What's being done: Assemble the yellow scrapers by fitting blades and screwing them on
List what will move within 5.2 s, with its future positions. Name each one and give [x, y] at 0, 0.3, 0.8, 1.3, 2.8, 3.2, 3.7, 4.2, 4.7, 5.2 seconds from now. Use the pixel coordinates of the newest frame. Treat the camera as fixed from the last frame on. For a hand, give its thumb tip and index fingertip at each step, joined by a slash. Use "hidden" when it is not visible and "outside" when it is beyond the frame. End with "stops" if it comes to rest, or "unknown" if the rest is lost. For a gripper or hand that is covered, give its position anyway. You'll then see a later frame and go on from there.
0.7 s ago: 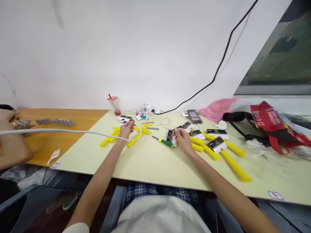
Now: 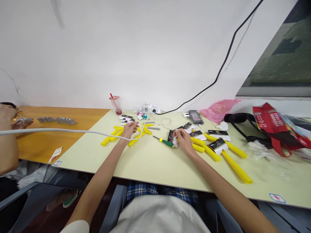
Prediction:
yellow scraper handle: [138, 138] [138, 138] [138, 139] [147, 141] [165, 132] stops
left hand: [139, 121]/[138, 123] [143, 127]/[143, 127] [149, 133]/[150, 130] [150, 134]/[146, 132] [157, 131]/[155, 128] [156, 132]/[153, 127] [152, 132]/[153, 126] [154, 131]/[151, 130] [155, 126]/[153, 128] [154, 127]/[152, 125]
right hand: [176, 129]/[175, 134] [175, 129]/[174, 134] [175, 129]/[175, 135] [174, 130]/[174, 136] [171, 132]/[175, 132] stops

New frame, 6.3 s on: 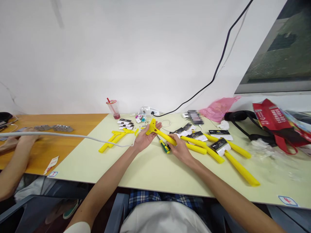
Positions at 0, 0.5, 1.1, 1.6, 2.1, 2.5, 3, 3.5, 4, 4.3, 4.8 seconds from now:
yellow scraper handle: [162, 135] [170, 126] [165, 136] [174, 148] [170, 150] [162, 143] [149, 144] stops
green and yellow screwdriver: [164, 146] [164, 146] [164, 146] [164, 146] [164, 146] [165, 143] [164, 134] [155, 121] [157, 123] stops
left hand: [149, 123]/[157, 122] [137, 120]/[143, 121] [157, 129]/[158, 130] [164, 138]/[166, 140] [163, 137]/[161, 134] [156, 130]/[157, 131] [149, 130]/[150, 132] [149, 130]/[153, 133] stops
right hand: [168, 142]/[167, 137] [171, 137]/[173, 133] [164, 144]/[164, 139] [166, 138]/[168, 142] [165, 142]/[166, 141] [160, 136]/[161, 138] [167, 132]/[167, 134] [152, 118]/[157, 118] [155, 120]/[158, 120] stops

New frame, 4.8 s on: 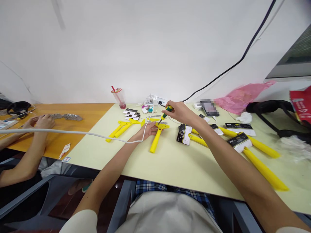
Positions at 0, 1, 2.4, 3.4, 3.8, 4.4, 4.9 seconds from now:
yellow scraper handle: [156, 138] [157, 138] [157, 136] [163, 133] [167, 131] [179, 124] [173, 126]
green and yellow screwdriver: [165, 115] [164, 114] [168, 112] [168, 138] [169, 137] stops
right hand: [163, 111]/[166, 111] [161, 115]/[160, 110] [170, 111]/[171, 111] [158, 140]/[163, 132] [170, 137]/[167, 132] [180, 126]/[176, 129] [178, 132]/[173, 124]

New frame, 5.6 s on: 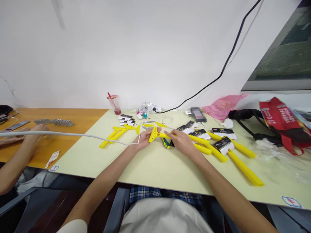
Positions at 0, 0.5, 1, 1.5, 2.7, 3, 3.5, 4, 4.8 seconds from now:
yellow scraper handle: [162, 135] [170, 125] [175, 128] [165, 123] [172, 111] [165, 127] [175, 140] [172, 135] [170, 144]
yellow scraper clamp plate: [160, 125] [160, 125] [160, 125] [159, 123] [158, 116] [153, 127] [160, 141] [155, 132] [152, 140]
left hand: [154, 130]/[158, 126] [152, 131]/[155, 126] [148, 126]/[149, 126] [146, 128]/[147, 124] [157, 130]/[158, 137] [142, 119]/[142, 122] [148, 124]/[148, 125] [150, 128]/[152, 130] [156, 135]/[150, 140]
right hand: [175, 138]/[164, 132] [169, 132]/[168, 132] [172, 131]/[173, 133] [163, 126]/[165, 124] [163, 115]/[171, 113] [153, 126]/[161, 124] [163, 139]/[167, 136] [159, 131]/[169, 131] [156, 136]/[162, 136]

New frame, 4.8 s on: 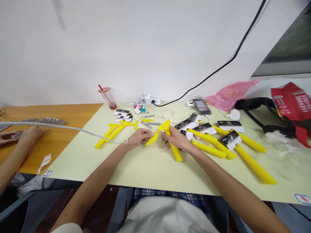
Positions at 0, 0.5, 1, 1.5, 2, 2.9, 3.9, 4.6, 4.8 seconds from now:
yellow scraper handle: [172, 142] [169, 152] [166, 157] [166, 150] [157, 138] [166, 151] stops
yellow scraper clamp plate: [152, 139] [149, 132] [148, 141] [147, 132] [150, 134] [159, 132] stops
left hand: [156, 134]/[150, 138] [150, 128]/[147, 132] [156, 137]/[150, 138] [151, 128]/[143, 133] [153, 133]/[148, 136] [156, 135]/[154, 133] [143, 130]/[148, 121] [142, 130]/[145, 121] [145, 128]/[147, 120]
right hand: [156, 135]/[163, 133] [154, 134]/[156, 144] [149, 147]/[153, 148] [155, 136]/[160, 139] [153, 140]/[151, 129] [155, 135]/[156, 139] [155, 135]/[160, 140] stops

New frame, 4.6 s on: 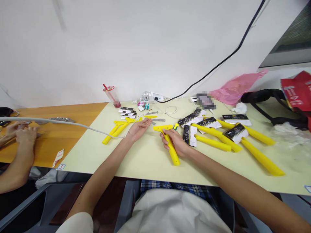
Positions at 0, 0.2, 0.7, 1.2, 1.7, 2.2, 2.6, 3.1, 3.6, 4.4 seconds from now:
left hand: [146, 126]/[148, 117] [148, 124]/[151, 116] [156, 126]/[159, 122] [162, 130]/[165, 126] [147, 116]/[153, 118] [152, 124]/[151, 124] [156, 123]/[154, 124] [162, 132]/[158, 131] [161, 133]/[159, 129] [161, 129]/[158, 126]
right hand: [161, 129]/[164, 134] [161, 130]/[164, 134] [157, 133]/[160, 139] [158, 133]/[159, 134] [159, 132]/[161, 135] [162, 130]/[164, 133] stops

